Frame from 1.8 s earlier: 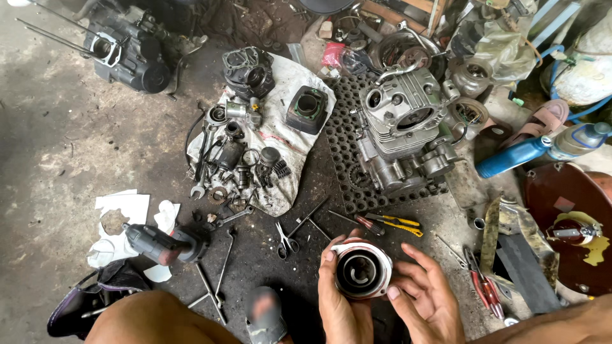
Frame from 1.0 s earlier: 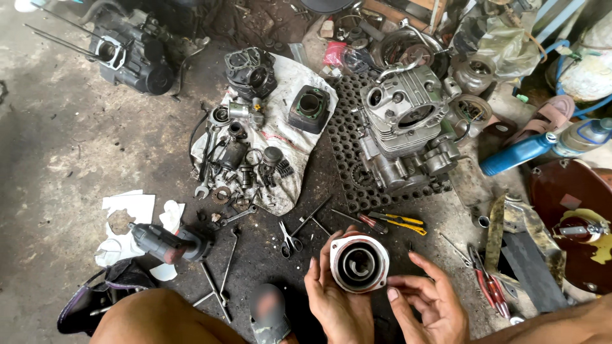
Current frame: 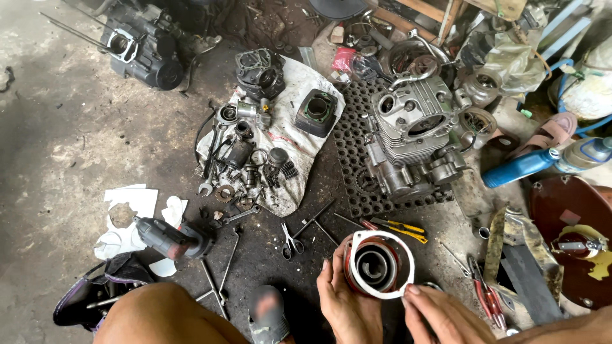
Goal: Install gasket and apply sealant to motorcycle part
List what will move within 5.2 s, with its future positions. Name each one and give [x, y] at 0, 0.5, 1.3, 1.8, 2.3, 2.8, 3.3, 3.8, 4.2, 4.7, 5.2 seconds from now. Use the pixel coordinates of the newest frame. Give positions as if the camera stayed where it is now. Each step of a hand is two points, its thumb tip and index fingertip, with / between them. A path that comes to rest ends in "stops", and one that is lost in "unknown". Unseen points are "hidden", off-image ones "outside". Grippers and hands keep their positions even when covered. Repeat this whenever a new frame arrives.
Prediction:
round metal engine cover: [373, 265] [371, 268] [373, 271] [371, 271] [372, 272] [377, 269] [384, 262] [392, 266] [398, 274] [402, 295] [383, 275]
white paper ring gasket: [382, 265] [373, 269] [374, 272] [371, 271] [372, 273] [377, 270] [384, 262] [392, 267] [399, 276] [402, 296] [383, 276]
left hand: [326, 262]/[353, 237] [337, 260]/[353, 238] [344, 267]/[354, 241] [344, 270]/[354, 242] [344, 273]/[354, 242] [350, 281]/[357, 238] [388, 292]/[363, 231] [385, 288]/[371, 236] [372, 258]/[382, 242] [384, 272]/[393, 262] [339, 261]/[375, 240]
right hand: [411, 296]/[413, 283] [400, 297]/[399, 285] [401, 301]/[406, 280] [405, 298]/[414, 273] [392, 292]/[416, 269] [399, 297]/[418, 254] [408, 287]/[423, 249] [417, 281]/[428, 249] [427, 283]/[439, 247] [431, 292]/[425, 257] [416, 284]/[429, 244]

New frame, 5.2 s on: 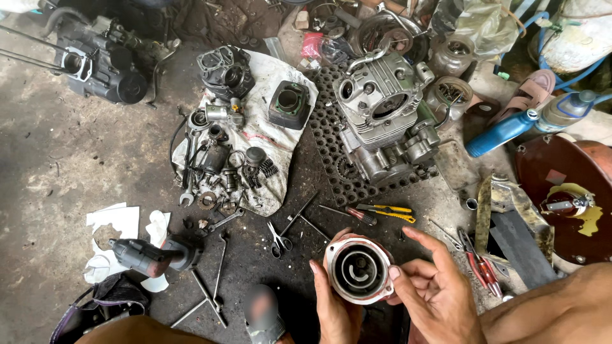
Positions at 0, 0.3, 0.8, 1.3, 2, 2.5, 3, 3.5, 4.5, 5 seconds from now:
round metal engine cover: [360, 269] [357, 280] [358, 290] [360, 292] [368, 290] [360, 280] [360, 280] [353, 278] stops
white paper ring gasket: [360, 270] [357, 281] [358, 291] [360, 293] [368, 291] [360, 281] [360, 281] [353, 279] [349, 278] [348, 280]
left hand: [313, 262]/[350, 234] [304, 268]/[352, 240] [306, 272]/[364, 251] [303, 274]/[371, 254] [339, 274]/[371, 245] [320, 264]/[352, 239] [321, 263]/[349, 240] [314, 270]/[339, 241] [308, 271]/[332, 242] [311, 269]/[334, 243]
right hand: [393, 275]/[404, 231] [391, 277]/[397, 234] [392, 281]/[393, 233] [396, 278]/[391, 242] [395, 273]/[397, 228] [373, 327]/[408, 249] [369, 328]/[409, 256] [368, 318]/[418, 276] [365, 317]/[409, 278] [382, 300]/[403, 256]

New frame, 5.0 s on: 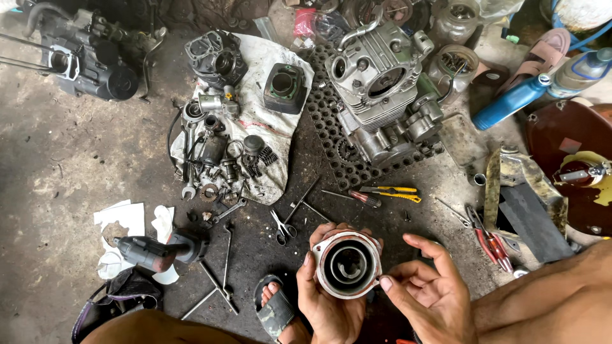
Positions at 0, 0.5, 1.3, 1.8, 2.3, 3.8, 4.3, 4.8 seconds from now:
round metal engine cover: [348, 265] [347, 264] [348, 265] [345, 253] [345, 253] [339, 277] [338, 275] [343, 275]
white paper ring gasket: [348, 266] [347, 265] [348, 266] [345, 253] [346, 253] [341, 276] [338, 276] [344, 276]
left hand: [309, 257]/[331, 230] [307, 254]/[331, 228] [299, 256]/[332, 227] [311, 255]/[319, 225] [306, 254]/[324, 218] [290, 286]/[316, 226] [290, 258]/[327, 230] [290, 265]/[332, 236]
right hand: [384, 283]/[405, 238] [378, 287]/[410, 251] [385, 292]/[413, 254] [376, 291]/[398, 250] [366, 295]/[373, 266] [365, 323]/[369, 245] [399, 285]/[407, 225] [393, 281]/[410, 231]

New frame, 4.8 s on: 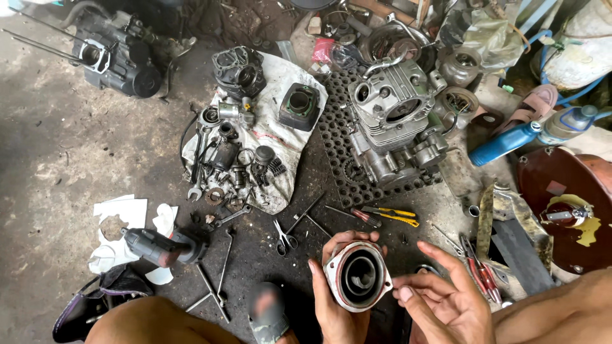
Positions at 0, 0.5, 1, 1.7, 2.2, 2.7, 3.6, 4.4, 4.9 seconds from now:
white paper ring gasket: [361, 277] [363, 282] [361, 274] [379, 265] [366, 274] [372, 278] [368, 275] stops
left hand: [310, 263]/[351, 240] [313, 270]/[358, 244] [312, 258]/[352, 230] [310, 255]/[347, 222] [309, 255]/[354, 224] [337, 264]/[361, 229] [331, 267]/[362, 230] [339, 264]/[362, 232] [334, 260]/[361, 231]
right hand: [402, 289]/[419, 244] [397, 289]/[402, 243] [397, 285]/[402, 242] [427, 290]/[442, 241] [395, 306]/[397, 293] [400, 301]/[409, 260] [401, 292]/[411, 243] [400, 288]/[401, 245] [399, 288]/[397, 251]

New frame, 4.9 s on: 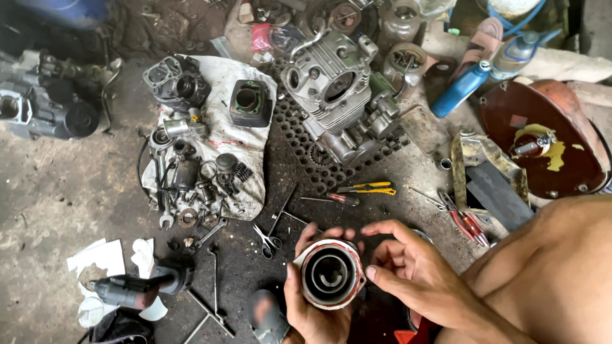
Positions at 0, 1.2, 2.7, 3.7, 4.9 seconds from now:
round metal engine cover: [331, 273] [330, 272] [342, 278] [341, 281] [330, 275]
white paper ring gasket: [331, 274] [328, 273] [341, 280] [341, 282] [330, 276]
left hand: [291, 268]/[316, 229] [290, 268]/[315, 230] [297, 260]/[334, 227] [295, 263]/[344, 230] [289, 257]/[328, 235]
right hand: [368, 274]/[360, 237] [363, 277]/[360, 240] [371, 256]/[350, 239] [392, 283]/[362, 270] [385, 307]/[357, 297]

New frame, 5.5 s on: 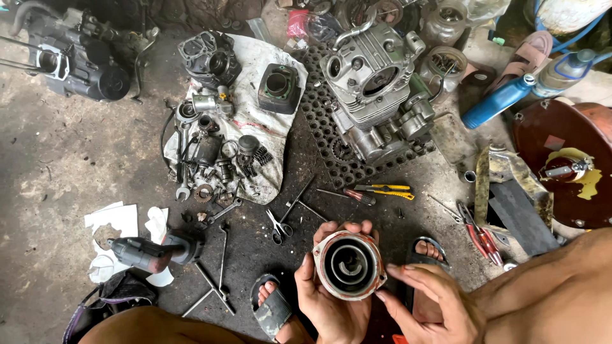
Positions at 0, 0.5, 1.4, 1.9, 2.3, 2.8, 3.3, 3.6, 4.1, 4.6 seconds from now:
round metal engine cover: [349, 265] [348, 269] [346, 266] [343, 268] [341, 264] [341, 266] [349, 268] [362, 278] [371, 284] [373, 283]
white paper ring gasket: [349, 266] [348, 270] [346, 267] [344, 269] [342, 265] [343, 266] [351, 268] [363, 278] [372, 284] [373, 284]
left hand: [308, 259]/[333, 229] [303, 261]/[335, 235] [301, 257]/[331, 235] [293, 269]/[329, 241] [294, 257]/[325, 236] [300, 272]/[327, 241] [309, 277]/[342, 246] [314, 269]/[359, 242] [327, 256]/[382, 235] [336, 244]/[388, 233]
right hand: [377, 289]/[403, 271] [378, 291]/[411, 270] [378, 289]/[372, 288] [380, 314]/[363, 301] [403, 298]/[366, 289] [384, 311]/[360, 299] [370, 322]/[351, 293] [401, 291]/[352, 274] [395, 281]/[357, 274] [380, 263]/[352, 252]

